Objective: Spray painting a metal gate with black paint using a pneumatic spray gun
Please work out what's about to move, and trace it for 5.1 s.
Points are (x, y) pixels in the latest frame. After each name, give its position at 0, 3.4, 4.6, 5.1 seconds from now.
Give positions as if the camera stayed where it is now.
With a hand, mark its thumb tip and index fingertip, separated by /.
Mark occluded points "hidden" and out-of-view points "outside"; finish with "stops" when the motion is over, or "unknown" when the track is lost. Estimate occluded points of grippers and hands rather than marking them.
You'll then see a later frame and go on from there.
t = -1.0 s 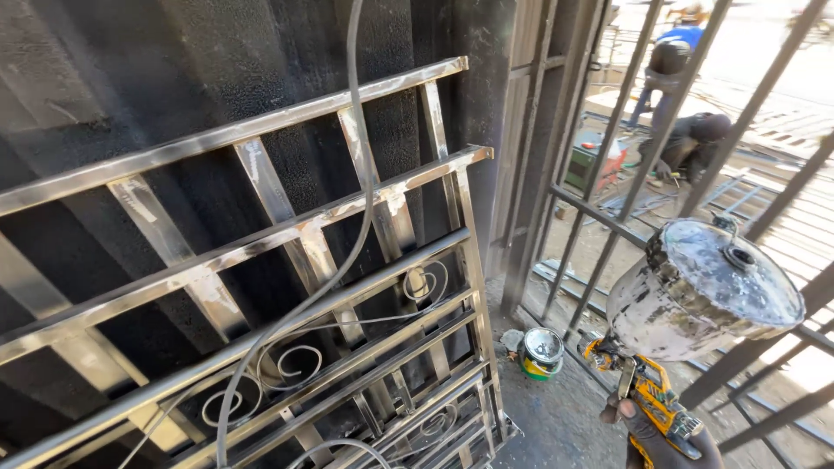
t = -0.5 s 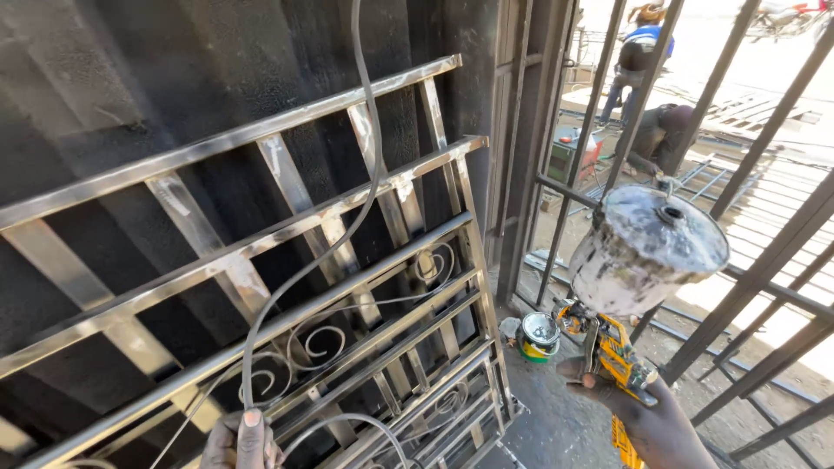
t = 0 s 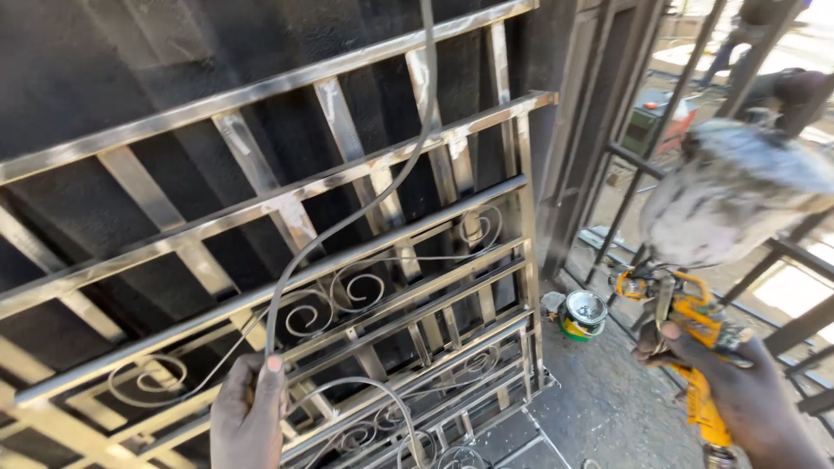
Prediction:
yellow spray gun with paint cup: (688, 274) (297, 354) (412, 295) (559, 179)
gray air hose: (272, 332) outside outside outside
left hand: (273, 355)/(280, 390) outside outside unknown
right hand: (663, 333)/(649, 336) (297, 422)/(298, 439) (407, 347)/(407, 355) (543, 221)/(559, 227)

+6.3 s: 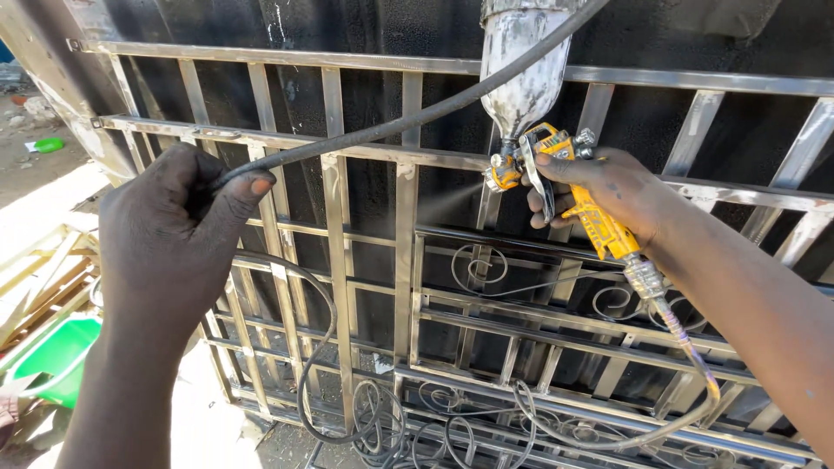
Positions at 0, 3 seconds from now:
yellow spray gun with paint cup: (532, 146) outside
gray air hose: (248, 169) (502, 266)
left hand: (262, 177)/(212, 215) (498, 277)/(492, 278)
right hand: (539, 162)/(523, 178) outside

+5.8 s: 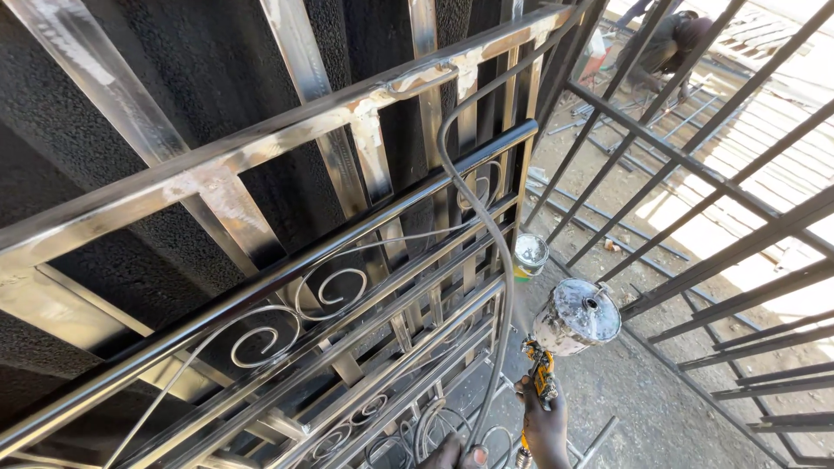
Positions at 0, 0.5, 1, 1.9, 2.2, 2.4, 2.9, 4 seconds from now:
yellow spray gun with paint cup: (550, 349) (555, 347) (593, 323) (615, 356) (654, 343) (678, 306) (609, 278) (669, 273)
gray air hose: hidden hidden (500, 403) (526, 464) (507, 445) (535, 416) (598, 326) (596, 367)
right hand: (527, 381)/(526, 380) (530, 373)/(524, 377) (557, 351)/(549, 343) (598, 406)/(596, 408) (632, 398)/(630, 395) (657, 347)/(647, 338) (630, 315)/(622, 325) (680, 317)/(665, 316)

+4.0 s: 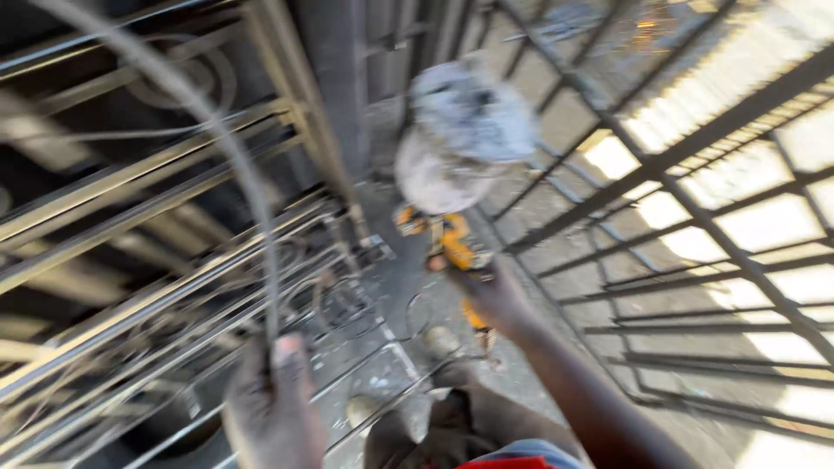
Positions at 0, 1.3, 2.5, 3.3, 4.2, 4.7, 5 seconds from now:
yellow spray gun with paint cup: (443, 215) (479, 3) (444, 108) (443, 153) (408, 156) (353, 203) (321, 227)
gray air hose: (274, 319) (359, 211) (321, 265) (333, 274) outside outside outside
left hand: (288, 342)/(302, 341) (387, 221)/(394, 242) (351, 275)/(365, 296) (357, 283)/(371, 303) unknown
right hand: (438, 266)/(431, 263) (481, 48)/(466, 58) (459, 149)/(456, 160) (467, 190)/(461, 194) (420, 214)/(414, 194) (345, 265)/(347, 268) (314, 287)/(318, 277)

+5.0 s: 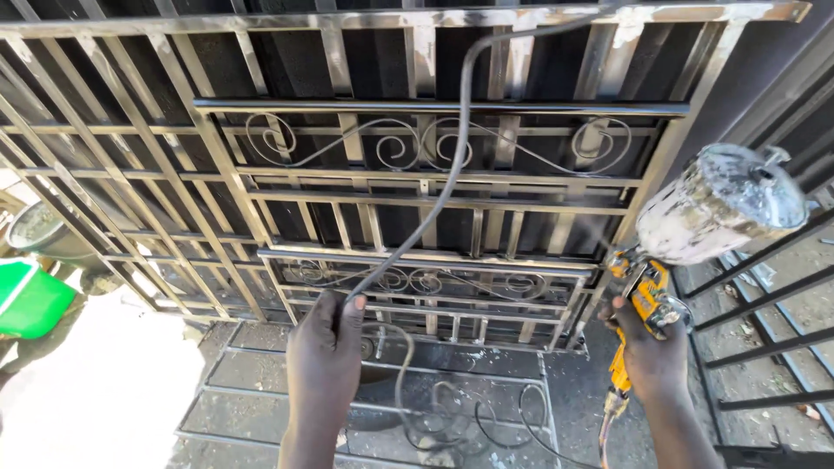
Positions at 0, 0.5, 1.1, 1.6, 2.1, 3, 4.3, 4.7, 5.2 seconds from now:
yellow spray gun with paint cup: (654, 263) (511, 252) (633, 264) (632, 263) (398, 241) (306, 249) (297, 230) (266, 232) (308, 301)
gray air hose: (361, 287) (314, 218) (328, 187) (272, 189) (131, 167) (92, 130) (66, 115) (82, 128) (84, 139)
left hand: (362, 301)/(347, 332) (310, 234)/(300, 263) (319, 196)/(319, 217) (263, 195)/(255, 219) (123, 179)/(119, 195) (95, 133)/(80, 156) (63, 122)/(49, 146) (81, 134)/(77, 155) (83, 142)/(76, 163)
right hand: (618, 301)/(619, 297) (493, 291)/(494, 290) (598, 291)/(592, 294) (588, 280)/(587, 282) (370, 272)/(367, 278) (276, 276)/(279, 280) (269, 264)/(281, 265) (233, 256)/(257, 260) (284, 329)/(300, 321)

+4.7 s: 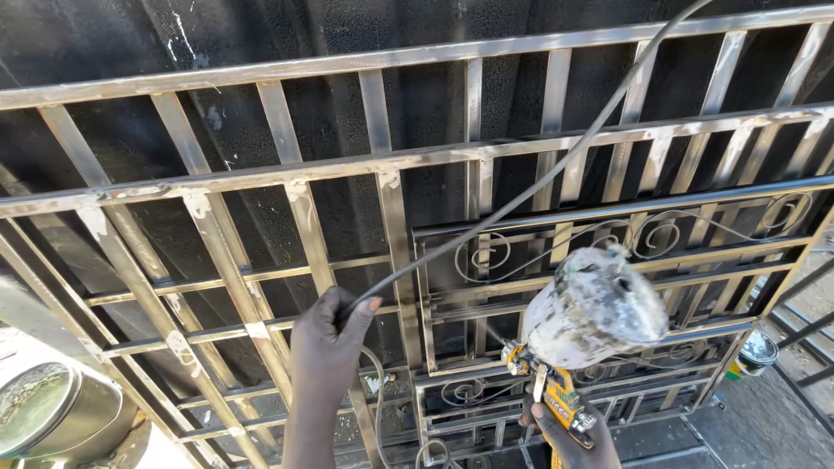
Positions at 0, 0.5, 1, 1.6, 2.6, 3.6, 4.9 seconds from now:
yellow spray gun with paint cup: (558, 367) (526, 431) (555, 406) (534, 432) (555, 430) (622, 424) (592, 412)
gray air hose: (369, 294) (376, 308) (382, 311) (389, 314) (415, 333) (423, 334) (485, 354)
left hand: (378, 303)/(358, 328) (386, 313)/(360, 340) (393, 315)/(372, 338) (399, 318)/(380, 340) (423, 340)/(399, 366) (428, 344)/(408, 368) (492, 362)/(472, 384)
right hand: (538, 407)/(545, 403) outside/(521, 459) (534, 453)/(536, 442) outside/(527, 467) outside/(542, 463) (597, 454)/(592, 456) (576, 445)/(570, 453)

